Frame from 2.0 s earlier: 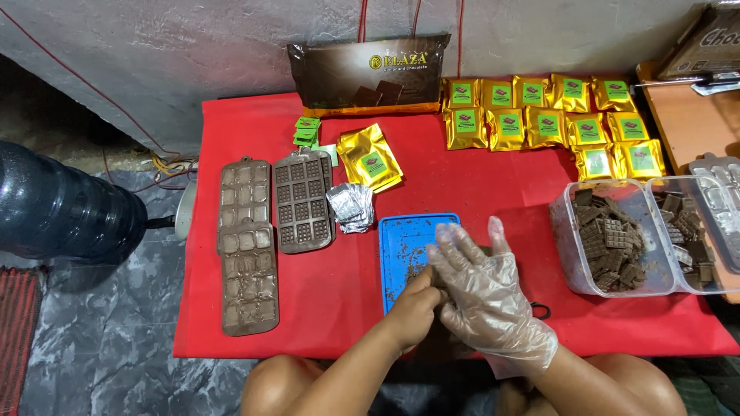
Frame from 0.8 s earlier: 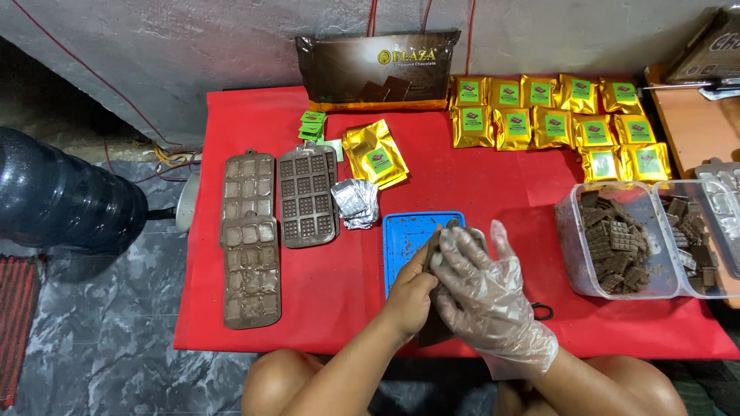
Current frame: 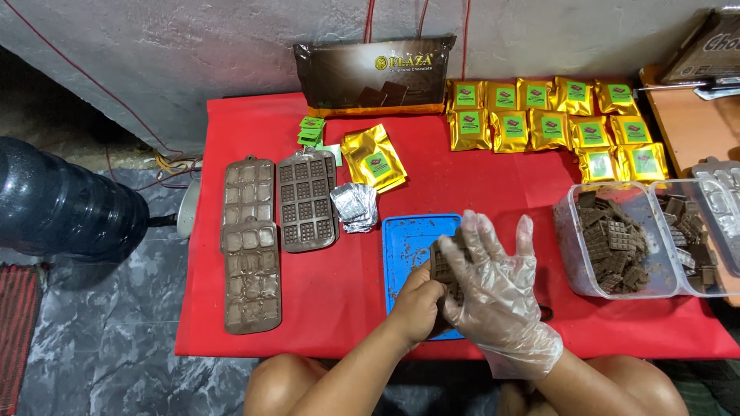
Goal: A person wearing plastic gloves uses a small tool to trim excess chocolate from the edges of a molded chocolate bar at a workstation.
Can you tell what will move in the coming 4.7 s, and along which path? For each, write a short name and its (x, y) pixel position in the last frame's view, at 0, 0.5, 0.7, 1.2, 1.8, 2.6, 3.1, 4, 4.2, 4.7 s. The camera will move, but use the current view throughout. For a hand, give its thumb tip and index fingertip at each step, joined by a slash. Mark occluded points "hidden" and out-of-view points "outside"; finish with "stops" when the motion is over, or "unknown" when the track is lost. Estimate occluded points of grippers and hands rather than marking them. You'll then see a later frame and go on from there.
brown silicone waffle-pattern chocolate mold: (450, 281) (449, 282) (447, 287) (446, 280) (446, 285) (470, 294) (478, 302) (473, 306) (470, 306) (466, 288)
left hand: (445, 289)/(458, 278) (436, 284)/(455, 262) (443, 286)/(460, 273) (439, 282)/(458, 258) (448, 284)/(462, 266) (449, 275)/(469, 263) (459, 286)/(478, 287) (455, 279)/(474, 286) (450, 275)/(472, 279) (444, 267)/(465, 267)
right hand: (438, 287)/(441, 235) (446, 276)/(437, 264) (443, 279)/(437, 275) (441, 284)/(436, 260) (443, 293)/(442, 238) (467, 258)/(477, 256) (459, 269)/(473, 252) (475, 262)/(461, 246) (489, 270)/(467, 233) (474, 264)/(474, 239)

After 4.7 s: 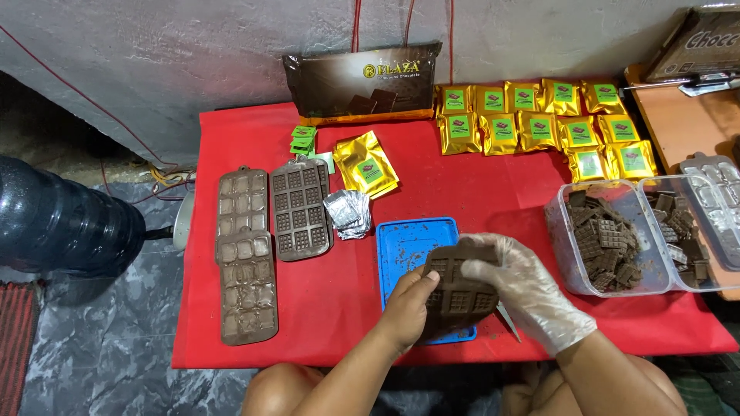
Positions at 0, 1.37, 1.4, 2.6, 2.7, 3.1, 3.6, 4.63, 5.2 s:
brown silicone waffle-pattern chocolate mold: (459, 291) (439, 278) (440, 278) (440, 277) (440, 283) (438, 281) (460, 290) (454, 280) (455, 283)
left hand: (436, 272)/(458, 270) (431, 272)/(451, 264) (431, 272)/(451, 264) (432, 274)/(450, 256) (435, 276)/(454, 259) (421, 271)/(436, 253) (438, 279)/(459, 277) (430, 273)/(451, 267) (428, 273)/(450, 270)
right hand: (465, 267)/(465, 242) (439, 282)/(440, 272) (440, 281)/(443, 266) (447, 277)/(451, 247) (448, 279)/(452, 244) (446, 283)/(446, 261) (463, 269)/(468, 241) (473, 254)/(469, 231) (466, 261)/(468, 229)

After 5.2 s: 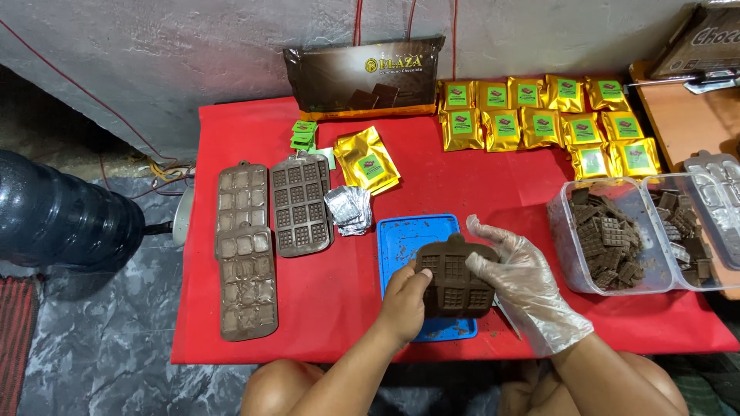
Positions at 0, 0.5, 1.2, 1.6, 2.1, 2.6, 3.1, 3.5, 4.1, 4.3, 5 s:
left hand: (428, 270)/(450, 267) (423, 266)/(443, 259) (428, 266)/(448, 258) (422, 264)/(442, 255) (433, 266)/(454, 263) (442, 274)/(467, 271) (426, 260)/(449, 265) (433, 264)/(456, 271) (441, 269)/(456, 288) (442, 269)/(466, 276) (435, 266)/(458, 270)
right hand: (466, 258)/(468, 226) (479, 247)/(469, 227) (475, 255)/(470, 226) (461, 262)/(464, 222) (479, 242)/(483, 218) (444, 267)/(486, 214) (479, 245)/(478, 217) (443, 273)/(490, 209) (436, 276)/(492, 210) (445, 272)/(496, 210) (432, 287)/(484, 209)

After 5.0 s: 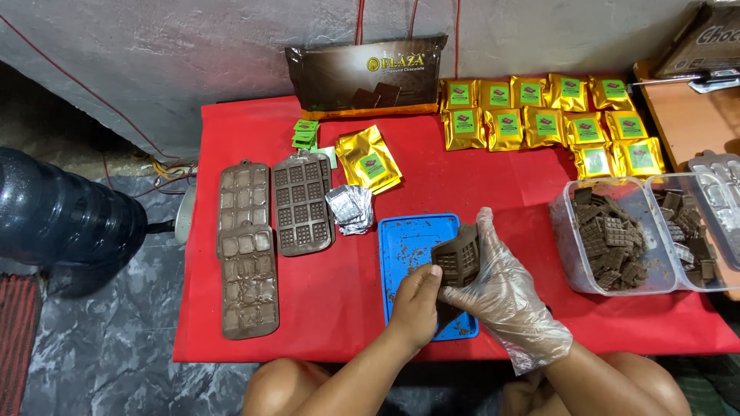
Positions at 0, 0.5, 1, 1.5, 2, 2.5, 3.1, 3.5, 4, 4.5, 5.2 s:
left hand: (437, 265)/(460, 270) (433, 265)/(443, 285) (431, 263)/(452, 272) (429, 261)/(451, 268) (424, 259)/(447, 259) (426, 261)/(451, 262) (442, 270)/(465, 272) (427, 262)/(450, 259) (419, 258)/(442, 256) (425, 261)/(449, 255) (432, 265)/(452, 276)
right hand: (435, 287)/(487, 209) (460, 267)/(495, 211) (456, 273)/(492, 212) (455, 274)/(488, 214) (448, 281)/(480, 216) (449, 282)/(485, 214) (455, 275)/(493, 214) (471, 263)/(489, 218) (472, 262)/(485, 218) (480, 257)/(492, 219) (488, 250)/(493, 218)

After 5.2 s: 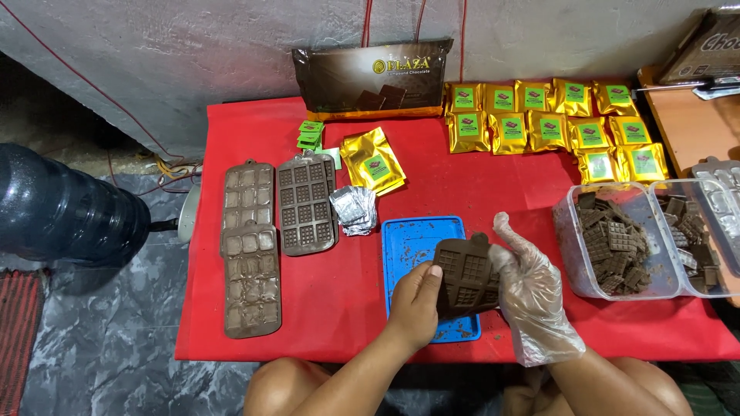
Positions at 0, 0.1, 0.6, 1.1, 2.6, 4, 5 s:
brown silicone waffle-pattern chocolate mold: (467, 278) (470, 280) (464, 278) (453, 274) (457, 271) (455, 264) (453, 270)
left hand: (436, 267)/(455, 278) (434, 266)/(450, 282) (427, 260)/(447, 264) (418, 254)/(441, 264) (431, 261)/(451, 264) (425, 257)/(446, 252) (416, 257)/(438, 249)
right hand: (493, 252)/(497, 221) (479, 257)/(500, 218) (506, 244)/(501, 215) (471, 267)/(477, 226) (449, 272)/(493, 213) (447, 259)/(459, 227) (450, 267)/(455, 236)

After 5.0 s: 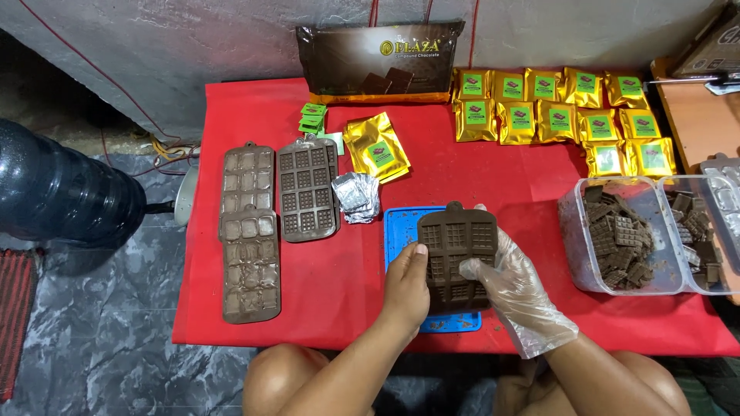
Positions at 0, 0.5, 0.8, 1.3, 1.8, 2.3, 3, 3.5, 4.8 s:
brown silicone waffle-pattern chocolate mold: (458, 261) (465, 261) (459, 263) (458, 262) (456, 258) (456, 258) (459, 266) (444, 252) (462, 246)
left hand: (421, 247)/(443, 240) (435, 253)/(450, 247) (423, 249)/(445, 243) (423, 246)/(443, 241) (423, 246)/(444, 239) (421, 246)/(439, 237) (427, 249)/(437, 229) (433, 255)/(419, 219) (440, 259)/(460, 246)
right hand: (455, 257)/(462, 226) (455, 244)/(462, 239) (456, 250)/(464, 224) (458, 251)/(458, 233) (458, 247)/(458, 235) (461, 270)/(465, 231) (453, 253)/(452, 252) (441, 277)/(446, 243) (435, 267)/(501, 201)

